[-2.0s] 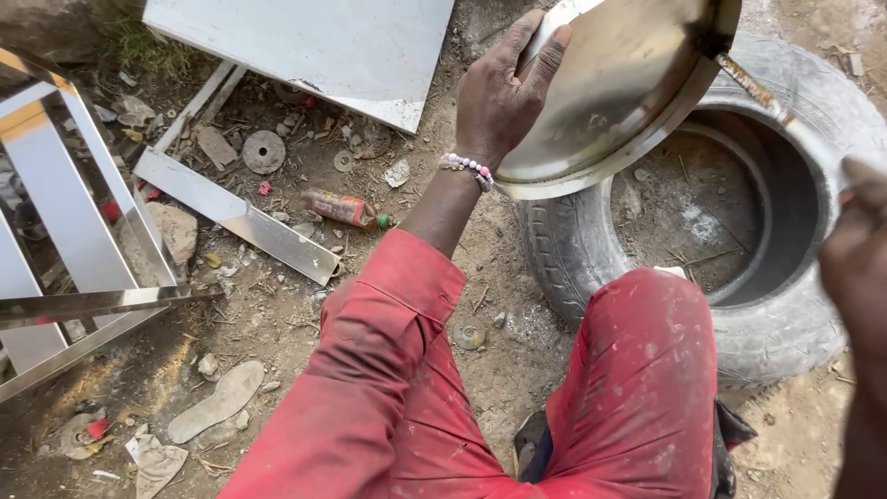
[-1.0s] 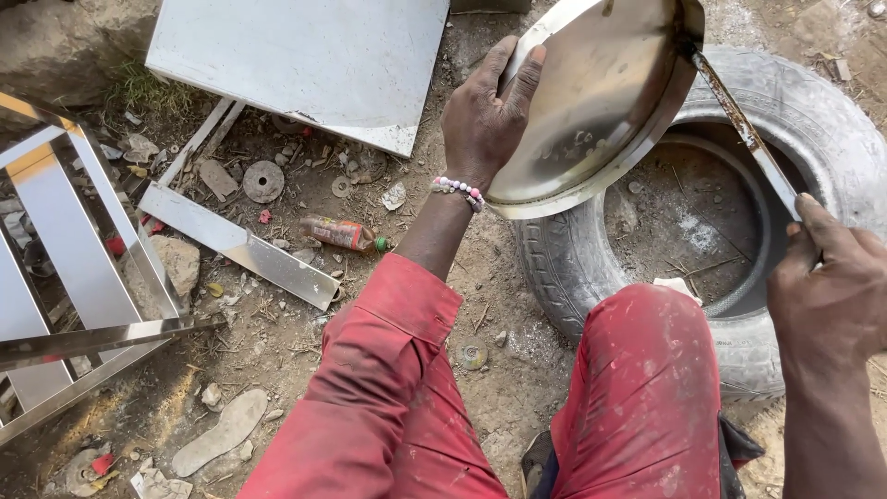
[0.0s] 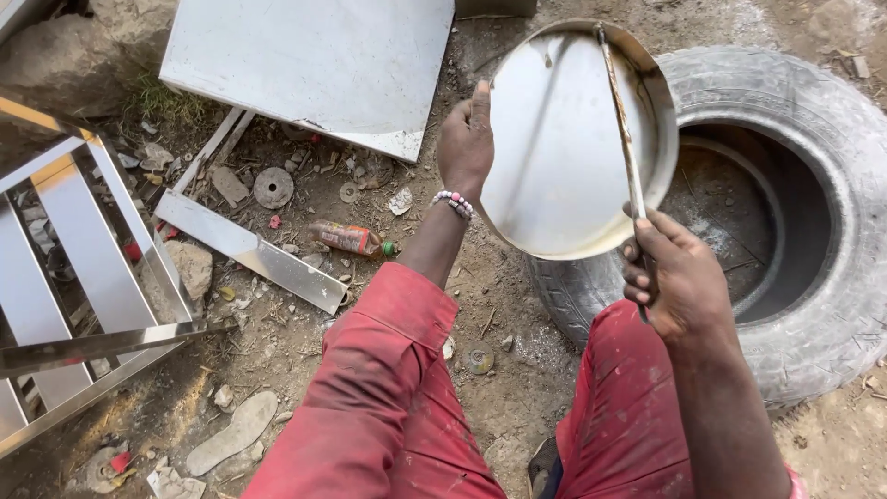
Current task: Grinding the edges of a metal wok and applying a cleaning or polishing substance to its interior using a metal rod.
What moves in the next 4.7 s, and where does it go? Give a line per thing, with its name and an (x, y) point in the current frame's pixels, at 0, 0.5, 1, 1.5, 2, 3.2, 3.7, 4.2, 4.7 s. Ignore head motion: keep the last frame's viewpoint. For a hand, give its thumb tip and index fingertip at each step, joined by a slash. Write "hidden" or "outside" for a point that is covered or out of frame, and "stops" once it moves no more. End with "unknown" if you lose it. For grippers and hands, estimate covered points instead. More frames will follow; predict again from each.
round shallow metal pan: (575, 140) (579, 170) (580, 168) (581, 169) (582, 171) (574, 172) (576, 171) (589, 168) (589, 168)
long metal tongs with a swab tip: (626, 148) (618, 200) (596, 165) (648, 143) (559, 198) (568, 211) (610, 194) (580, 171) (561, 263)
left hand: (482, 86)/(486, 128) (482, 122)/(485, 141) (487, 120)/(495, 158) (487, 125)/(499, 148) (465, 135)/(484, 154) (447, 137)/(467, 153) (442, 129)/(456, 149) (474, 131)/(480, 155) (370, 300)/(377, 299)
right hand: (637, 224)/(624, 209) (666, 267)/(661, 250) (633, 219)/(636, 206) (688, 199)/(685, 191) (596, 259)/(596, 240) (634, 256)/(630, 238) (689, 254)/(672, 239) (648, 237)/(631, 225) (660, 288)/(641, 268)

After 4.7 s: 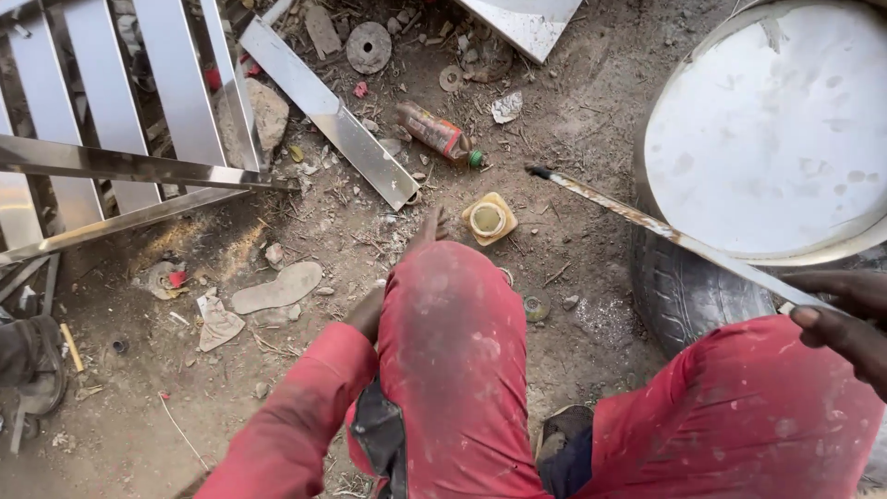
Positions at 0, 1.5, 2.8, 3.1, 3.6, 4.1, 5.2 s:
long metal tongs with a swab tip: (679, 238) (534, 224) (595, 261) (606, 266) (729, 313) (813, 255) (731, 236)
small yellow plastic bottle: (489, 219) (487, 204) (495, 191) stops
left hand: (438, 207)/(442, 206) (500, 232)/(475, 188) (509, 216)/(479, 175) (513, 211)/(484, 173) (466, 230)/(445, 172) (627, 35)/(606, 77) (650, 75)/(629, 105)
right hand: (803, 313)/(784, 279) (563, 250)/(563, 243) (656, 321)/(661, 295) (674, 333)/(670, 309) (819, 434)/(811, 387) outside/(875, 353) (836, 306)/(816, 354)

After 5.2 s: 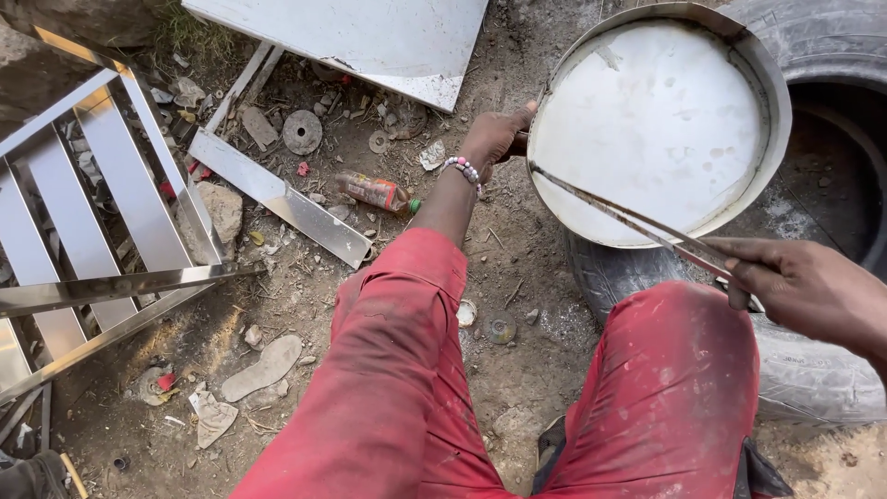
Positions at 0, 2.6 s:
long metal tongs with a swab tip: (640, 225) (710, 234)
right hand: (740, 266)/(739, 313) (829, 235)/(789, 224)

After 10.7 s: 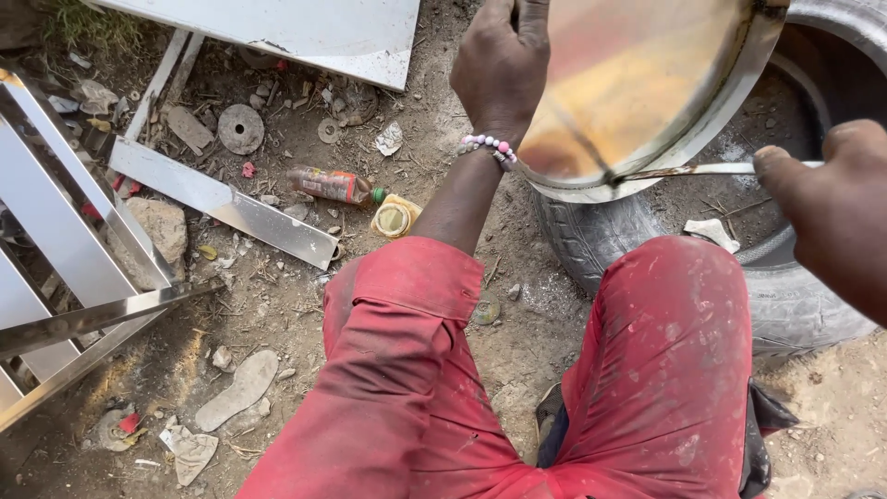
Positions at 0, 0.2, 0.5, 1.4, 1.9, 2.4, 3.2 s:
round shallow metal pan: (640, 67) (635, 72) (637, 68) (621, 72) (619, 68) (626, 77) (587, 75)
long metal tongs with a swab tip: (714, 169) (682, 165) (651, 153) (620, 136) (613, 108) (763, 133) (615, 128)
left hand: outside/(526, 31) outside/(514, 41) (497, 1)/(497, 45) (462, 9)/(465, 58) (463, 8)/(468, 59) (470, 9)/(482, 54) (418, 37)/(450, 64)
right hand: (796, 195)/(775, 149) (821, 169)/(757, 140) (778, 148)/(733, 128) (726, 116)/(696, 111) (723, 88)/(685, 99) (794, 143)/(769, 125) (695, 99)/(684, 107)

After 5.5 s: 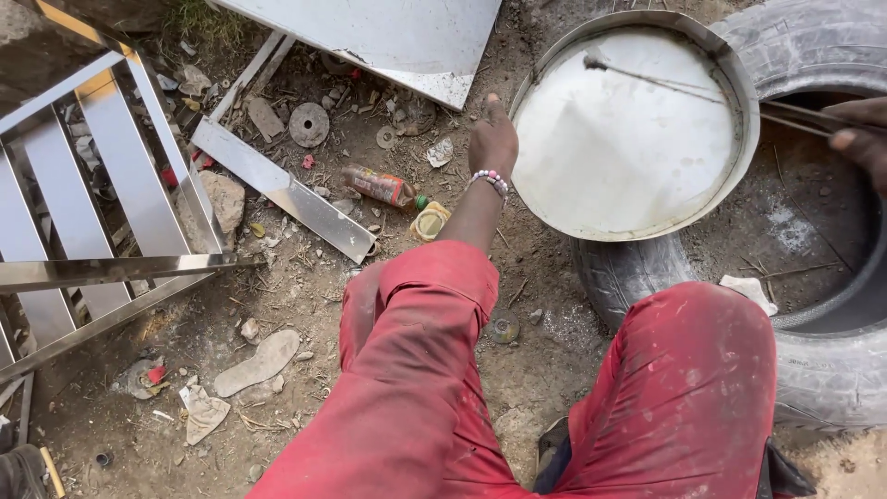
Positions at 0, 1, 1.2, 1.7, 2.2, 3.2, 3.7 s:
long metal tongs with a swab tip: (748, 107) (657, 100) (670, 92) (807, 154) (802, 166) (811, 172) (815, 183)
left hand: (492, 100)/(512, 134) (510, 95)/(528, 136) (510, 90)/(529, 134) (521, 83)/(529, 128) (535, 58)/(535, 103) (555, 39)/(546, 90) (558, 41)/(549, 89)
right hand: (834, 135)/(827, 113) (731, 131)/(726, 118) (746, 131)/(742, 108) (859, 219)/(868, 190) (847, 233)/(853, 209) (857, 250)/(869, 229) (874, 246)/(883, 223)

